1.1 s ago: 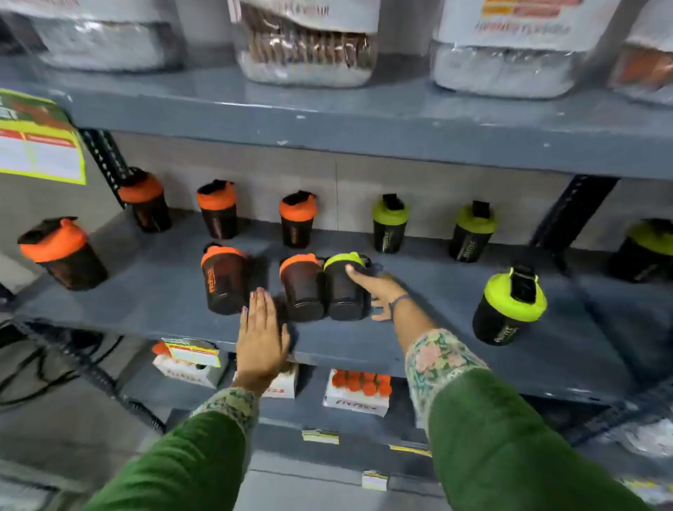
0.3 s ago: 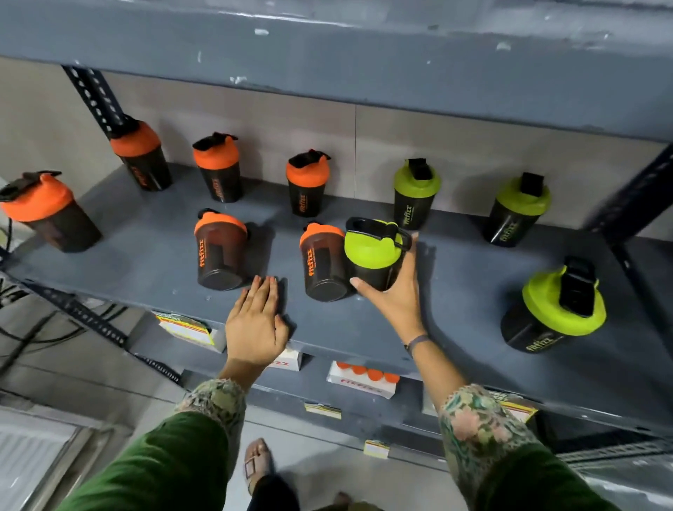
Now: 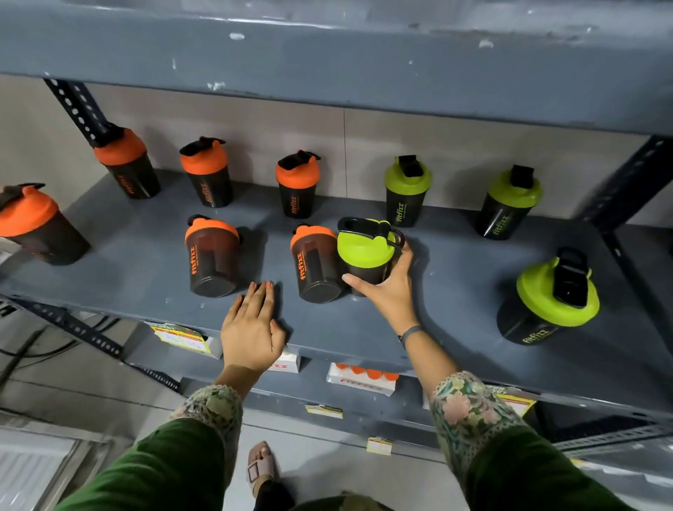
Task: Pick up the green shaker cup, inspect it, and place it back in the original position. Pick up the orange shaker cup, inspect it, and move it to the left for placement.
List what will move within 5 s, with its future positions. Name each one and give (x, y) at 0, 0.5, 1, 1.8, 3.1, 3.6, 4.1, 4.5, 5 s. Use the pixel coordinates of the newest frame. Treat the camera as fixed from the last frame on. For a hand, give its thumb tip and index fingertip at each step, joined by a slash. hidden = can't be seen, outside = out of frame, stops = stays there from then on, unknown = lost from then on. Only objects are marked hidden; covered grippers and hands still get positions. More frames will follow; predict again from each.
green-lidded shaker cup: (367, 252) (448, 338) (452, 326) (415, 275) stops
orange-lidded shaker cup: (317, 263) (317, 263) (317, 263) (317, 263) (331, 249) (342, 294) (304, 275) (167, 213) (157, 239)
left hand: (275, 322)/(268, 293) (276, 322)/(267, 297) (278, 322)/(266, 300) (278, 321)/(266, 297) (275, 323)/(267, 297) (276, 323)/(268, 297) (174, 324)/(151, 295) (129, 291)/(122, 275) (127, 290)/(124, 270)
right hand: (345, 278)/(391, 239) (494, 347)/(434, 322) (448, 351)/(432, 322) (366, 333)/(377, 324) (309, 282)/(345, 254) (336, 318)/(323, 319) (288, 290)/(290, 294) (136, 251)/(155, 224) (144, 279)/(173, 248)

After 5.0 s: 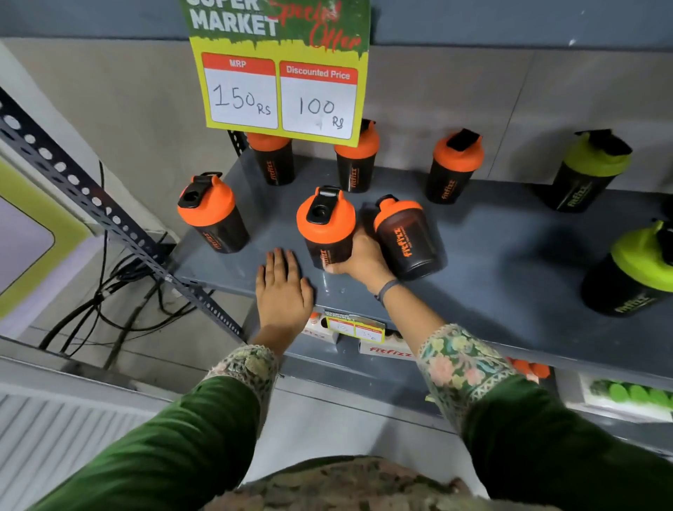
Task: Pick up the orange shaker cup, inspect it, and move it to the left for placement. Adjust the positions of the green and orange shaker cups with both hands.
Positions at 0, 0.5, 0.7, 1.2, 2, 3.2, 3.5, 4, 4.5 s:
green-lidded shaker cup: (632, 272) (632, 272) (632, 272) (632, 272) (632, 272) (632, 272) (632, 272) (632, 270) (612, 267)
orange-lidded shaker cup: (406, 238) (407, 234) (430, 194) (426, 236) (454, 309) (450, 246) stops
left hand: (303, 279)/(287, 258) (304, 278)/(287, 255) (304, 278)/(286, 253) (305, 278)/(287, 254) (305, 279)/(287, 256) (352, 263)/(289, 228) (394, 311)/(343, 284) outside/(577, 244) (666, 311)/(576, 247)
right hand: (324, 268)/(342, 237) (379, 238)/(415, 215) (400, 205)/(432, 183) (392, 273)/(446, 226) (447, 356)/(438, 329) (422, 287)/(455, 253) (519, 305)/(550, 288) outside outside

